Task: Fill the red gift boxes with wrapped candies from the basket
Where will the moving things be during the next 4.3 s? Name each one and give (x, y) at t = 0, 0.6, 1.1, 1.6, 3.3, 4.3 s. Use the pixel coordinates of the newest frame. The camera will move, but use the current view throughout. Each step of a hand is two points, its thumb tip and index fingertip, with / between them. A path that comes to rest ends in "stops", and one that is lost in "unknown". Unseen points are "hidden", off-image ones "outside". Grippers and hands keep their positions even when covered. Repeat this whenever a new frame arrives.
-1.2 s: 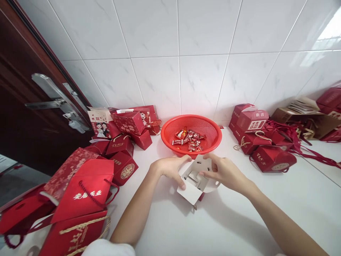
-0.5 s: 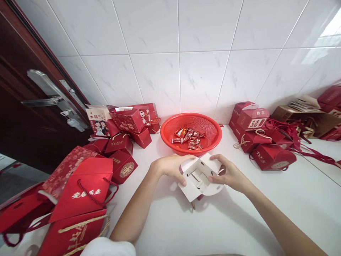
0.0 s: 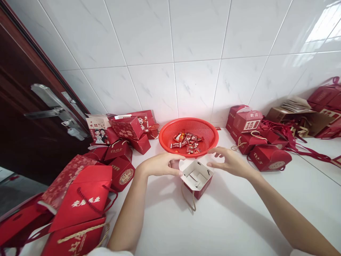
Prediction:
left hand: (183, 176)/(186, 160) (196, 155)/(202, 150) (190, 142)/(192, 140) (187, 159)/(189, 157) (197, 154)/(202, 155) (184, 147)/(186, 143)
right hand: (206, 166)/(205, 157) (197, 128)/(198, 129) (199, 129)/(199, 129) (198, 129)/(198, 129) (197, 130)/(197, 130) (196, 131)/(196, 131)

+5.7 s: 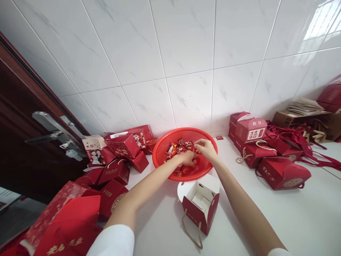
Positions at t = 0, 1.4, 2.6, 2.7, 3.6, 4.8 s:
left hand: (193, 166)/(196, 164) (196, 145)/(201, 140) (196, 141)/(193, 144) (196, 141)/(193, 145) (188, 140)/(191, 143) (183, 146)/(181, 151)

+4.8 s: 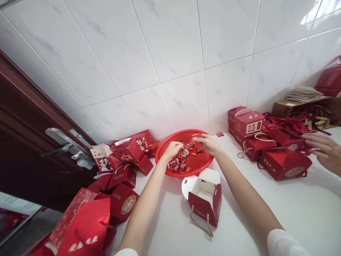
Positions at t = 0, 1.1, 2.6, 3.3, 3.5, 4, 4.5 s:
red gift box with tan rope handles: (205, 198) (206, 202) (203, 209) (203, 215) (203, 216) (207, 214) (209, 211)
handful of red wrapped candies: (198, 146) (208, 198) (208, 198) hidden hidden hidden hidden
left hand: (182, 146)/(181, 152) (189, 204)/(194, 210) (193, 207)/(194, 203) (193, 210)/(198, 179) (196, 213)/(193, 202) (202, 218)/(206, 200) (208, 209)/(214, 188)
right hand: (192, 139)/(194, 139) (191, 176)/(183, 170) (214, 196)/(213, 188) (211, 219)/(206, 209) (207, 209)/(205, 205) (216, 196)/(212, 193) (236, 182)/(237, 185)

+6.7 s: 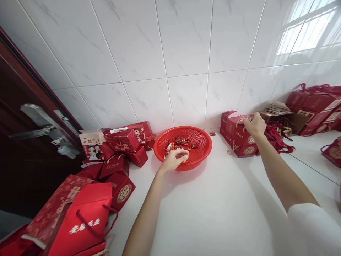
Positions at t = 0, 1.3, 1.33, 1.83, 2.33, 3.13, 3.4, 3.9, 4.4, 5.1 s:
red gift box with dark red rope handles: (86, 217) (86, 217) (86, 217) (136, 212) (187, 199) (197, 190) (199, 194) (198, 206) (196, 208) (189, 198)
left hand: (190, 157)/(190, 155) (140, 171)/(137, 160) (139, 173)/(136, 164) (146, 190)/(146, 189) (182, 173)/(182, 177) (193, 180)/(178, 184) (194, 187)/(178, 187) (189, 215)/(186, 189) (181, 190)/(182, 186) (172, 203)/(175, 182)
right hand: (246, 118)/(246, 115) (205, 138)/(202, 140) (203, 139)/(201, 141) (188, 162)/(186, 164) unknown

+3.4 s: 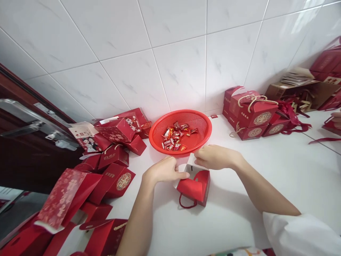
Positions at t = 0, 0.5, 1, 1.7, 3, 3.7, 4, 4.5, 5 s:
red gift box with dark red rope handles: (194, 183) (193, 195) (190, 197) (184, 187) (190, 175) stops
left hand: (190, 176)/(172, 177) (183, 205)/(182, 177) (177, 178)/(178, 175) (166, 193)/(170, 170) (176, 154)/(174, 145) (180, 135)/(182, 129) (181, 134)/(183, 124) (180, 131)/(181, 122) (181, 130)/(179, 119)
right hand: (198, 161)/(202, 165) (198, 185)/(200, 171) (202, 210)/(186, 195) (203, 198)/(193, 175) (182, 125)/(182, 127) (187, 131)/(183, 130) (184, 131)/(181, 127) (184, 132)/(187, 127) (186, 130)/(188, 128)

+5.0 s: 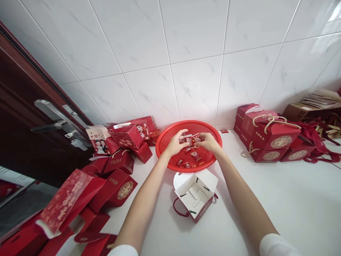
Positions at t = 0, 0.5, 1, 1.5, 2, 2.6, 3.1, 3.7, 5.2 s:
handful of red wrapped candies: (192, 140) (193, 141) (202, 139) (206, 138) stops
left hand: (190, 143)/(189, 131) (192, 146)/(189, 132) (186, 170)/(196, 168) (192, 168)/(200, 167) (196, 164)/(198, 164) (189, 144)/(194, 139) (188, 153)/(190, 150) (199, 137)/(194, 138) (188, 154)/(191, 150)
right hand: (194, 144)/(197, 142) (192, 143)/(197, 143) (201, 135)/(206, 136) (199, 130)/(204, 135) (200, 129)/(204, 134) (199, 130)/(202, 134) (205, 122)/(202, 132) (200, 130)/(202, 134) (202, 133)/(204, 132)

